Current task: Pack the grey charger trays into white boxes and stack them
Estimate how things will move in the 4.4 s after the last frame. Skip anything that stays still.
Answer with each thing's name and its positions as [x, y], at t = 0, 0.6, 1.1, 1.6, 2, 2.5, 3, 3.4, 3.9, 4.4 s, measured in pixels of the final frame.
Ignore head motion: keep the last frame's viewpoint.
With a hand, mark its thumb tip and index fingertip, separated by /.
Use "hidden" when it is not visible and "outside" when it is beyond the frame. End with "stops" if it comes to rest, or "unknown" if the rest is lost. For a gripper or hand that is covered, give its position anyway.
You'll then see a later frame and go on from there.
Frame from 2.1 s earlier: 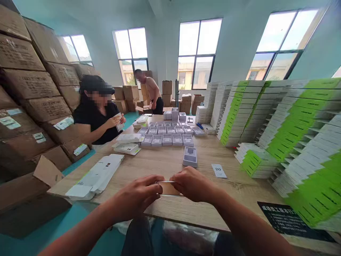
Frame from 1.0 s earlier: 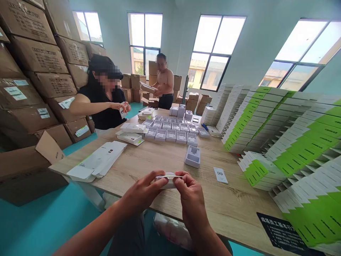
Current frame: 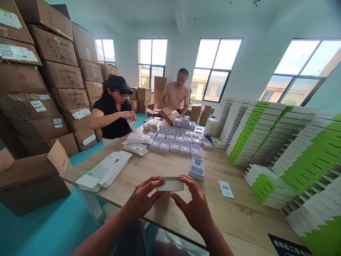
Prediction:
white and green box: [171, 185] [170, 184] [172, 193] [186, 212] [174, 163] [182, 167] [185, 168] [185, 170] [181, 166] [170, 156]
grey charger tray: [197, 168] [197, 168] [197, 168] [197, 168] [197, 168] [197, 168] [197, 168] [197, 168] [197, 168] [214, 160]
white instruction card: [226, 189] [226, 189] [226, 189] [226, 189] [226, 187] [225, 174] [225, 182] [197, 179] hidden hidden
left hand: [162, 192]/[165, 184] [162, 189]/[164, 180] [166, 187]/[163, 175] [177, 194]/[186, 189] [181, 167]/[176, 163] [181, 169]/[178, 162] [182, 170]/[180, 164] [181, 174]/[180, 166] [177, 169]/[176, 161] [172, 160]/[169, 157]
right hand: [176, 193]/[178, 182] [179, 191]/[176, 181] [181, 194]/[187, 172] [201, 188]/[193, 189] [229, 195]/[228, 190] [234, 179]/[230, 178] [233, 185]/[232, 187] [207, 179]/[205, 182] [195, 174]/[192, 172] [214, 169]/[212, 168]

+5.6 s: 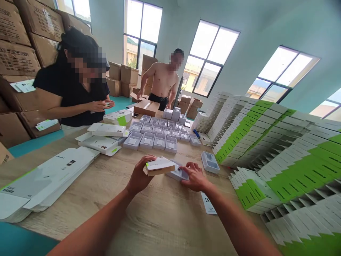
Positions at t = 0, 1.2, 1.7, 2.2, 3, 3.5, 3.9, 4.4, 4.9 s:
white and green box: [159, 167] [188, 234] outside outside outside outside outside [261, 173] [254, 175]
grey charger tray: [178, 173] [189, 211] [183, 254] hidden hidden hidden hidden hidden hidden
left hand: [157, 170]/[157, 161] [178, 234]/[180, 207] outside outside outside outside outside [166, 226]/[174, 213] [160, 218]/[163, 209]
right hand: [184, 183]/[179, 169] [195, 233]/[212, 201] outside outside outside outside outside [259, 190]/[264, 179] [256, 184]/[259, 180]

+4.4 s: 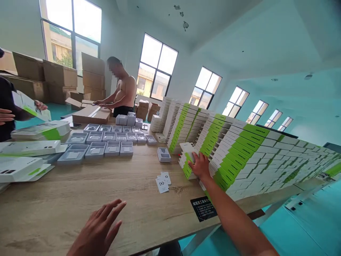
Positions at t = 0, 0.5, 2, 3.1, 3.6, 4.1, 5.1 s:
white and green box: [190, 151] [189, 154] [193, 157] stops
white and green box: [19, 169] [19, 169] [25, 164] hidden hidden hidden [86, 172]
white instruction card: [162, 185] [162, 185] [162, 185] [162, 185] [148, 229] [165, 198] hidden
white instruction card: hidden hidden hidden hidden [148, 216] [164, 202] [164, 202]
left hand: [119, 220]/[126, 205] [115, 220]/[118, 211] [46, 179]/[45, 179] unknown
right hand: [190, 162]/[192, 154] [191, 160]/[192, 156] [137, 197]/[136, 202] [126, 228]/[123, 207] outside/[145, 236] [166, 195]/[162, 196] [131, 169]/[127, 162]

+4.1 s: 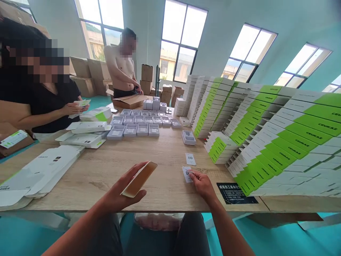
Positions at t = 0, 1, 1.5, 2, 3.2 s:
white and green box: hidden [131, 150] [125, 145] [126, 149] [140, 158]
grey charger tray: [153, 130] [153, 130] [152, 131] hidden [151, 168]
right hand: [190, 172]/[186, 172] [157, 146]/[154, 140] [150, 141]/[150, 135] unknown

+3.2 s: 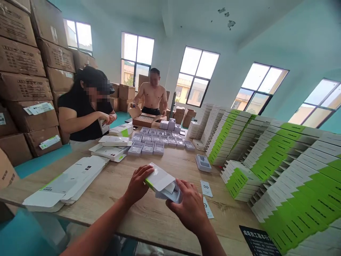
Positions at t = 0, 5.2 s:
white and green box: [159, 179] [174, 226]
left hand: [149, 178]/[155, 171] [160, 224]/[170, 214]

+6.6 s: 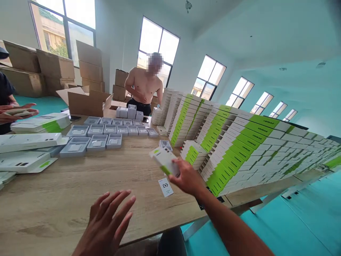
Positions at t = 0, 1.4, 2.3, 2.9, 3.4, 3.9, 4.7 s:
white and green box: [166, 161] hidden [197, 147] stops
white and green box: [26, 162] [19, 153] [58, 183] [85, 200] [83, 207] [80, 220] [61, 240]
grey charger tray: [114, 142] [114, 142] [122, 155] [121, 170] [123, 167] stops
white instruction card: [166, 187] [166, 187] [166, 187] [166, 187] [166, 187] [157, 232] hidden
left hand: [125, 214]/[135, 202] [33, 177]/[49, 161] [27, 231]/[66, 210] [88, 219]/[80, 189] unknown
right hand: [171, 177]/[173, 162] [110, 161]/[112, 155] [112, 173]/[112, 169] [123, 176]/[120, 163] [168, 173]/[166, 168] [163, 249]/[152, 240] [117, 224]/[127, 183]

